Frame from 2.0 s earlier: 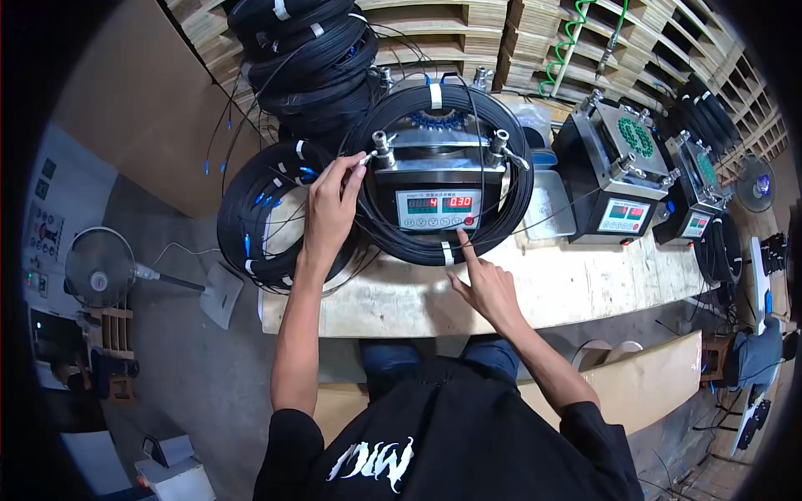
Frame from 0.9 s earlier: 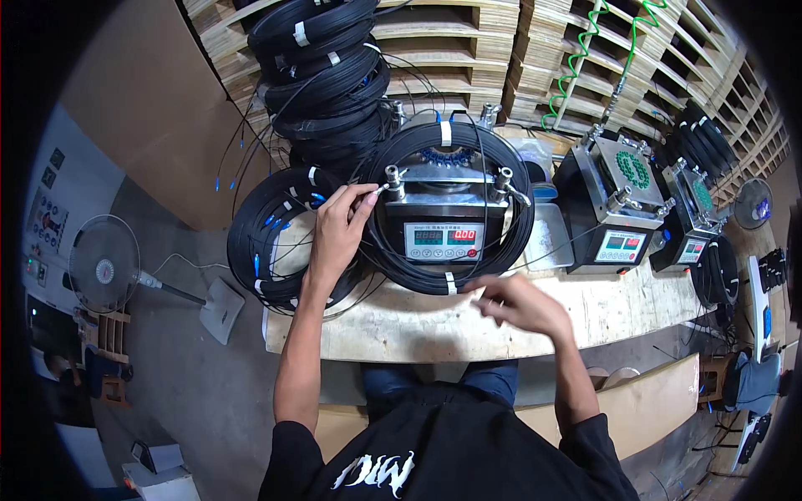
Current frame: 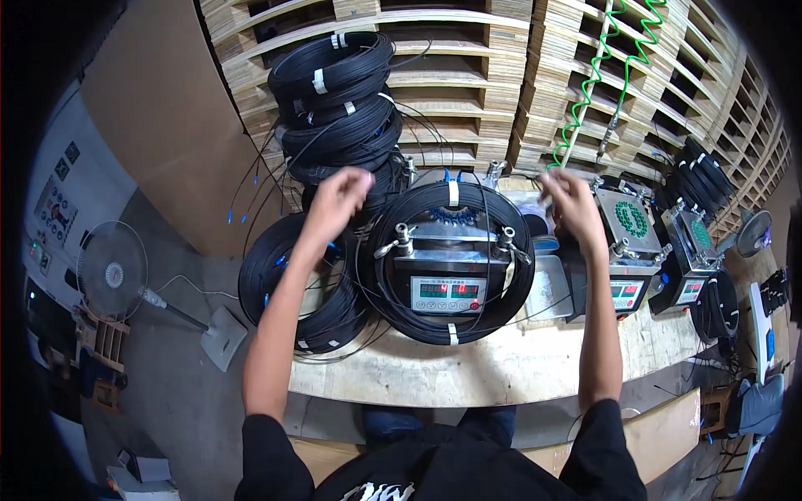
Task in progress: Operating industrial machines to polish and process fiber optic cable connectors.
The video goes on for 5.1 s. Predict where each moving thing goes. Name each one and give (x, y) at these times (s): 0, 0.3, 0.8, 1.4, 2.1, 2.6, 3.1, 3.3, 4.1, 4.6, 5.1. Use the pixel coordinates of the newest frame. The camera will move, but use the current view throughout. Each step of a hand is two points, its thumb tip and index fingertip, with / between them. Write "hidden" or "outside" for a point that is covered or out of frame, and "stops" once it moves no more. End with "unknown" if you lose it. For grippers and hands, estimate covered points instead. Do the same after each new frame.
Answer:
left hand: (372, 181)/(374, 182) (404, 145)/(404, 161) (404, 155)/(409, 159) (372, 225)/(373, 216) (368, 250)/(370, 233) (367, 182)/(377, 183) (402, 145)/(401, 155) (402, 147)/(402, 159) (410, 150)/(408, 160) (417, 150)/(403, 151) (408, 151)/(384, 148)
right hand: (542, 177)/(540, 185) (498, 156)/(499, 165) (508, 156)/(509, 162) (510, 278)/(517, 258) (542, 276)/(544, 265) (557, 219)/(557, 206) (513, 151)/(506, 151) (510, 154)/(505, 166) (508, 155)/(504, 164) (508, 157)/(509, 162) (508, 153)/(504, 158)

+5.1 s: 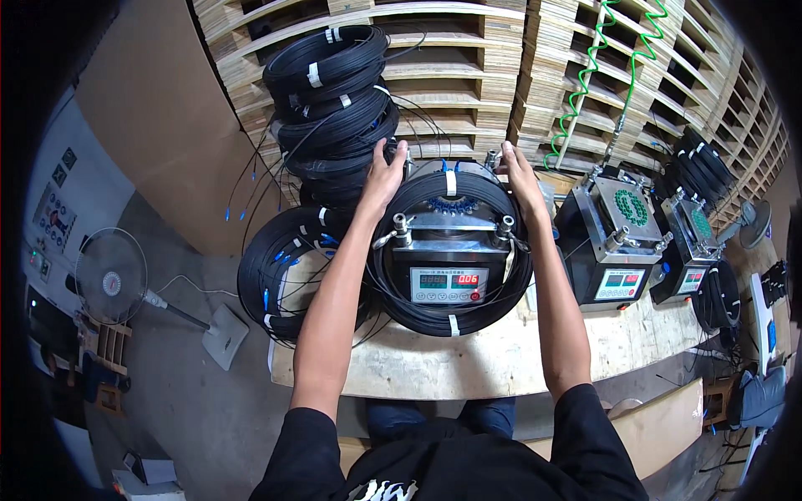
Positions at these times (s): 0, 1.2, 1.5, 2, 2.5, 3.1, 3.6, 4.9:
left hand: (403, 143)/(379, 141) (410, 146)/(395, 143) (403, 144)/(386, 139) (393, 143)/(388, 144) (403, 141)/(399, 138) (401, 143)/(388, 142) (384, 145)/(376, 152) (395, 148)/(393, 156)

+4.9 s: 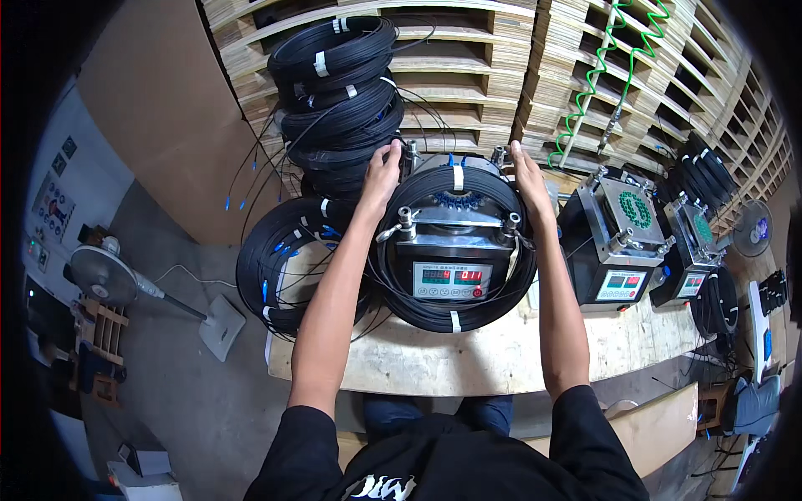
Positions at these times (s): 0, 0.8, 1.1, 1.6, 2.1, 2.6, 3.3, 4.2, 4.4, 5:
left hand: (398, 141)/(395, 149) (394, 145)/(381, 149) (400, 140)/(386, 142) (396, 142)/(384, 146) (398, 141)/(394, 140) (398, 139)/(392, 136) (377, 137)/(390, 139) (383, 139)/(393, 142) (377, 141)/(383, 145) (392, 142)/(395, 142)
right hand: (516, 144)/(505, 154) (518, 142)/(505, 152) (516, 141)/(510, 150) (519, 140)/(510, 146) (513, 143)/(511, 145) (522, 144)/(513, 149) (538, 146)/(519, 152) (523, 143)/(510, 146) (520, 144)/(505, 147) (509, 146)/(506, 147)

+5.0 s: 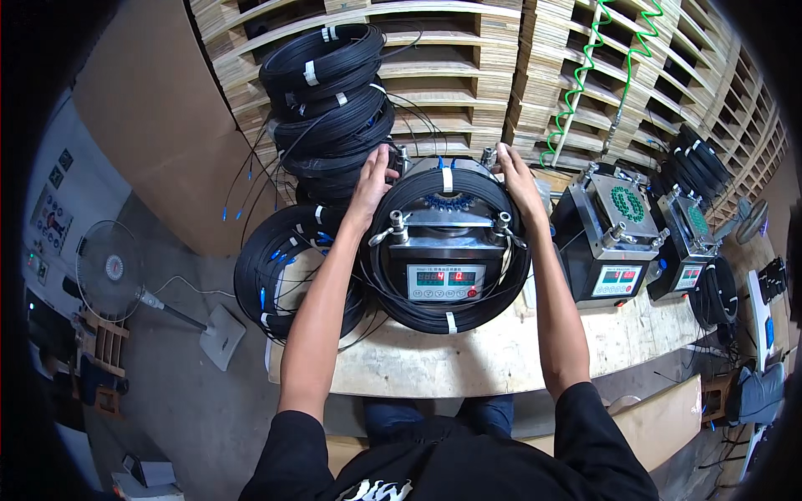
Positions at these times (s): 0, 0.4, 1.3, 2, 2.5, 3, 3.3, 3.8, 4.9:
left hand: (384, 147)/(388, 147) (386, 148)/(385, 143) (386, 149)/(392, 143) (393, 152)/(391, 146) (378, 150)/(381, 149) (375, 153)/(386, 157) (387, 155)/(387, 148) (369, 151)/(380, 153) (366, 153)/(379, 146)
right hand: (500, 147)/(497, 148) (509, 147)/(501, 147) (509, 147)/(502, 145) (514, 148)/(505, 150) (519, 149)/(507, 147) (513, 151)/(500, 148) (523, 148)/(513, 146) (516, 149)/(505, 146) (523, 151)/(512, 146)

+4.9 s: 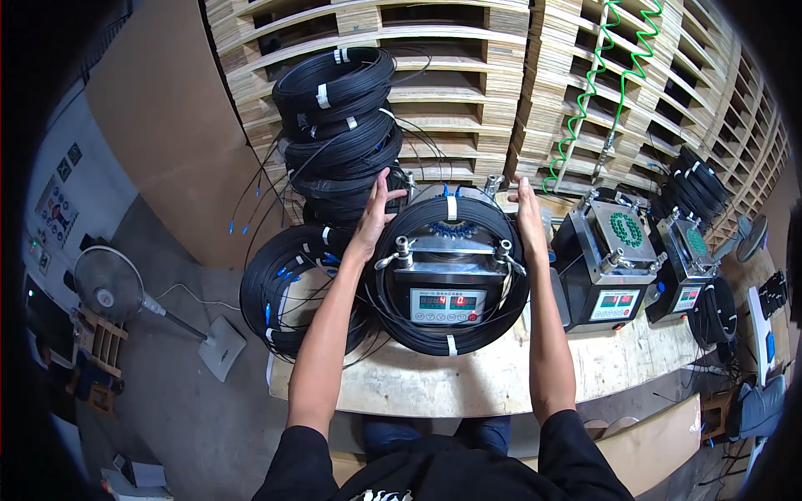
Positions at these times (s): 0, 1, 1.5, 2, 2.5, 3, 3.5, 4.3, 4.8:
left hand: (374, 179)/(386, 171) (374, 183)/(382, 188) (379, 179)/(385, 173) (374, 180)/(377, 173) (377, 181)/(377, 176) (380, 181)/(389, 173) (391, 184)/(389, 171) (401, 193)/(396, 173) (397, 193)/(387, 175)

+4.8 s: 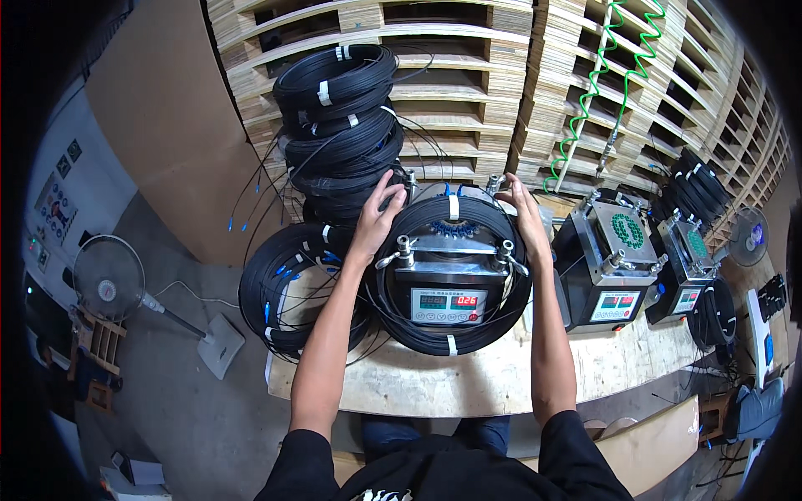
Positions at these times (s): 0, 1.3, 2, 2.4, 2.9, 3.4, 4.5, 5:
left hand: (400, 191)/(390, 172) (404, 193)/(387, 173) (376, 181)/(385, 174) (377, 180)/(387, 169) (372, 181)/(383, 174) (371, 181)/(389, 179) (374, 180)/(394, 175) (367, 182)/(392, 182)
right hand: (519, 183)/(509, 175) (509, 186)/(507, 176) (530, 181)/(513, 176) (541, 182)/(521, 177) (543, 184)/(513, 176) (533, 184)/(513, 177) stops

